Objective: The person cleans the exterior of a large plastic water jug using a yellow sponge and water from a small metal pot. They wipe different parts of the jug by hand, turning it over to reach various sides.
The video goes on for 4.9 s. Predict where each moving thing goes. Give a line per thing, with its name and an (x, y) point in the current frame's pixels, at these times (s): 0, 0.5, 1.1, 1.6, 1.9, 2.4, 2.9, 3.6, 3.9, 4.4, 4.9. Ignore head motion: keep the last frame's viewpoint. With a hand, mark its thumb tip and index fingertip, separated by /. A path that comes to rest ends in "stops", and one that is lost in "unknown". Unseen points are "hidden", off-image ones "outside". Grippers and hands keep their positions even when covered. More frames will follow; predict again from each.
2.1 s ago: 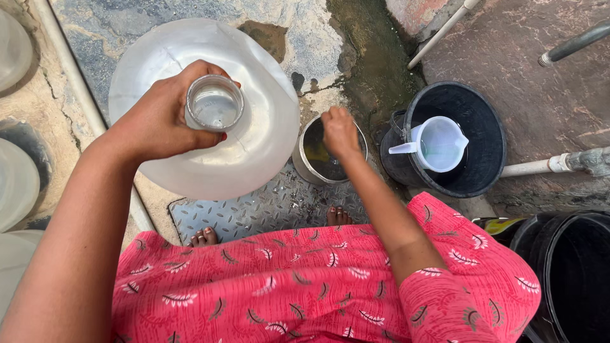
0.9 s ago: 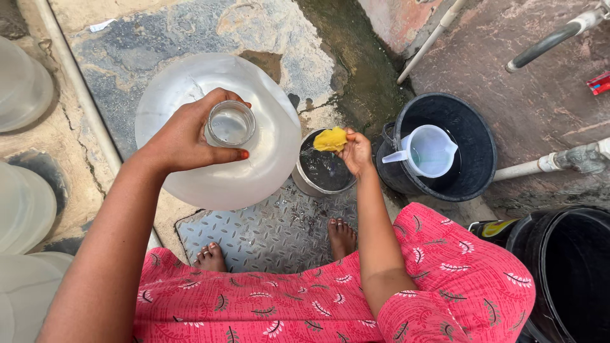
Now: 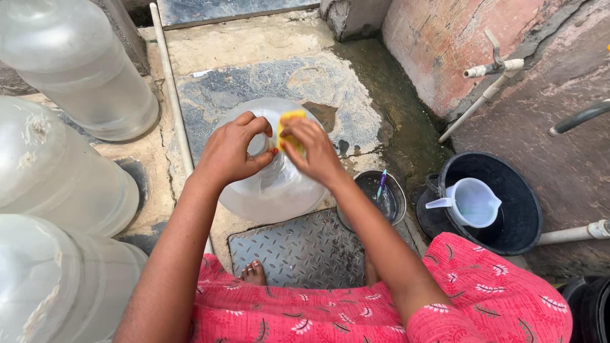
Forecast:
large clear plastic water jug: (271, 160) (266, 152) (256, 146) (254, 150) (249, 154) (256, 148) (247, 141) (246, 146) (242, 155) stops
yellow sponge: (291, 129) (282, 168) (279, 145) (285, 159) (291, 134) (267, 108) (297, 150) (304, 146) (306, 147) (290, 145) (305, 143)
left hand: (271, 157)/(266, 137) (251, 138)/(239, 123) (233, 134)/(221, 120) (236, 134)/(226, 119) (226, 141)/(219, 127) (248, 128)/(230, 115) (224, 120)/(211, 114) (194, 129)/(185, 127) (175, 143)/(168, 140) (180, 135)/(172, 137) (173, 135)/(163, 137)
right hand: (279, 146)/(280, 135) (285, 186)/(273, 165) (290, 160)/(282, 138) (293, 165)/(290, 152) (294, 141)/(293, 118) (260, 125)/(255, 102) (285, 176)/(298, 143) (311, 160)/(306, 139) (303, 169)/(301, 142) (296, 181)/(292, 145) (331, 161)/(319, 165)

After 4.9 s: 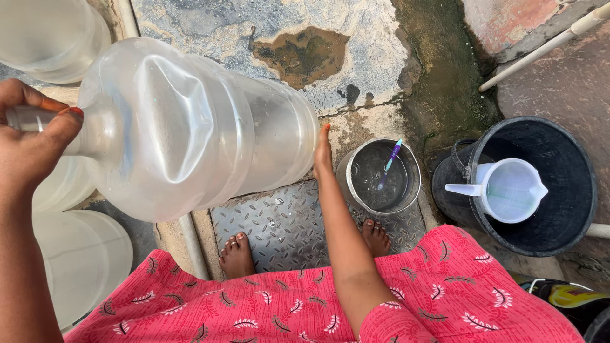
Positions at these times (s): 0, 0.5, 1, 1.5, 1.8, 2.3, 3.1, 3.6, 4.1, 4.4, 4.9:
large clear plastic water jug: (191, 131) (205, 148) (200, 146) (192, 152) (184, 155) (175, 164) (186, 166) (196, 146) (204, 145) (208, 139) (198, 142)
yellow sponge: (274, 124) (299, 114) (316, 130) (205, 136) (189, 148) (168, 133) (183, 184) (230, 141) (300, 114) (267, 118) (275, 126)
left hand: (72, 119)/(56, 124) (84, 124)/(61, 129) (84, 118)/(57, 126) (99, 125)/(53, 114) (104, 126)/(51, 110) (99, 116)/(62, 112) (88, 125)/(73, 121) (72, 122)/(60, 119) (74, 129)/(55, 127) (73, 124)/(58, 128) (58, 130)/(48, 137)
right hand: (328, 130)/(315, 131) (300, 117)/(297, 101) (306, 126)/(318, 110) (188, 178)/(209, 105) (177, 200)/(197, 126) (129, 194)/(146, 122) (174, 247)/(172, 183) (229, 188)/(243, 128) (298, 121)/(302, 101) (261, 150)/(275, 107) (351, 122)/(314, 128)

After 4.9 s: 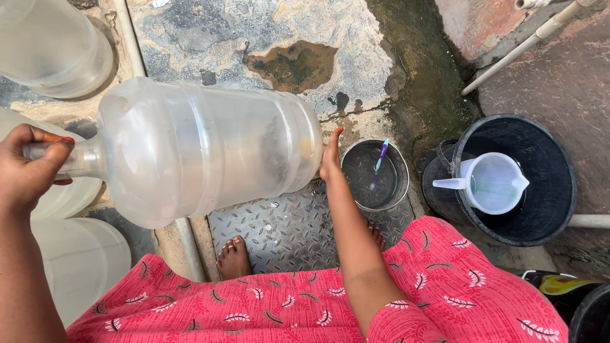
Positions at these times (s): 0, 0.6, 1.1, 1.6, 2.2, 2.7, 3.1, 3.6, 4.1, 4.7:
large clear plastic water jug: (198, 150) (195, 148) (197, 146) (192, 152) (196, 156) (190, 158) (192, 155) (184, 163) (185, 148) (194, 143)
yellow sponge: (268, 131) (277, 140) (226, 156) (221, 148) (213, 129) (191, 135) (173, 195) (154, 186) (266, 136) (283, 112)
left hand: (70, 141)/(60, 148) (65, 128)/(54, 132) (62, 131)/(55, 137) (63, 134)/(53, 143) (70, 135)/(56, 138) (90, 125)/(69, 123) (100, 117)/(73, 119) (110, 134)/(97, 130) (80, 130)/(69, 128) (54, 142)/(51, 145)
right hand: (343, 126)/(309, 134) (262, 168)/(282, 130) (224, 196)/(236, 141) (212, 202)/(212, 150) (225, 146)/(207, 122) (194, 177)/(198, 119) (155, 247)/(147, 202) (129, 251)/(135, 190) (264, 160)/(278, 124) (281, 129)/(286, 103)

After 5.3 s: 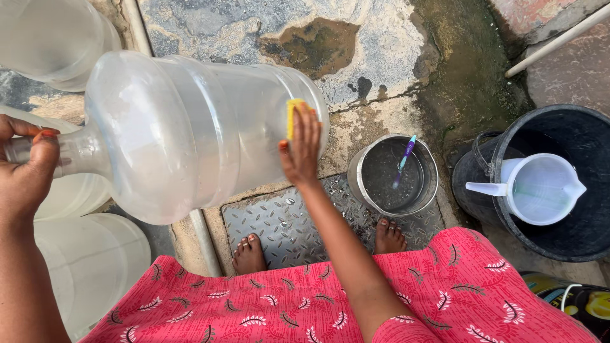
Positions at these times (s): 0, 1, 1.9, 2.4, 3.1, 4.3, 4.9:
large clear plastic water jug: (195, 133) (196, 136) (200, 136) (188, 155) (168, 174) (189, 140) (198, 146)
yellow sponge: (295, 118) (266, 124) (261, 104) (206, 145) (161, 102) (315, 123) (332, 139)
left hand: (48, 141)/(46, 146) (54, 129)/(56, 128) (58, 130)/(59, 139) (75, 134)/(40, 120) (78, 147)/(50, 139) (54, 140)/(40, 145) (62, 142)/(42, 136)
right hand: (280, 143)/(296, 104) (268, 161)/(270, 118) (261, 125)/(256, 83) (200, 213)/(198, 142) (148, 151)/(160, 93) (303, 136)/(319, 108) (327, 146)/(342, 123)

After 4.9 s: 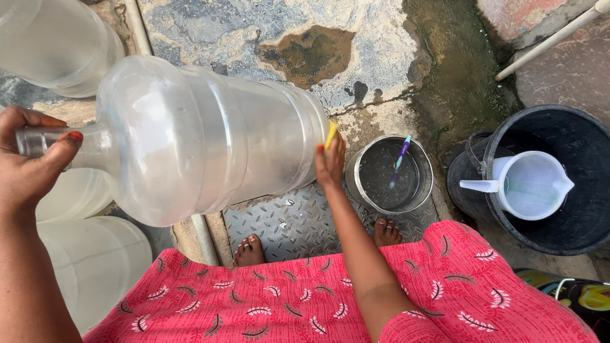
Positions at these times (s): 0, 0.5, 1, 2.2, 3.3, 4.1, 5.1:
large clear plastic water jug: (202, 140) (204, 144) (198, 136) (189, 132) (190, 143) (181, 144) (191, 137)
yellow sponge: (331, 134) (331, 128) (301, 125) (295, 109) (222, 120) (167, 167) (199, 137)
left hand: (73, 135)/(53, 129) (59, 124)/(43, 129) (55, 125)/(33, 130) (80, 136)/(46, 128) (99, 141)/(64, 131) (99, 127)/(67, 127) (107, 126)/(83, 124)
right hand: (326, 140)/(340, 119) (349, 131)/(342, 123) (286, 154)/(302, 116) (287, 127)/(295, 98) (213, 154)/(230, 96) (159, 242)/(148, 173) (183, 186)/(199, 129)

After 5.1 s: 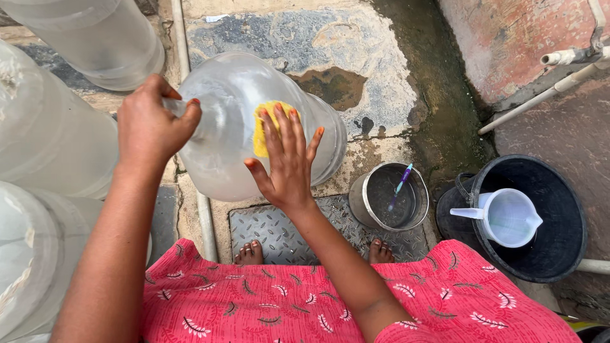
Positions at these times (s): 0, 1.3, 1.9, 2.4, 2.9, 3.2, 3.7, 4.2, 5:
large clear plastic water jug: (256, 128) (241, 127) (215, 135) (250, 132) (240, 138) (235, 136) (253, 125) (244, 145) (259, 139)
yellow sponge: (270, 128) (288, 157) (304, 135) (317, 117) (322, 132) (265, 163) (282, 123) (281, 81) (342, 142)
left hand: (194, 105)/(173, 100) (144, 109)/(136, 110) (107, 123)/(103, 136) (166, 105)/(142, 103) (192, 99)/(168, 93) (182, 93)/(158, 92) (210, 110)/(187, 102) (200, 119)/(180, 111) (185, 120)/(165, 114)
right hand: (250, 165)/(268, 122) (269, 205)/(290, 157) (355, 140)/(333, 146) (320, 143)/(315, 113) (333, 138)/(320, 113) (258, 218)/(279, 152) (281, 156)/(280, 107) (276, 91)/(282, 70) (337, 142)/(341, 132)

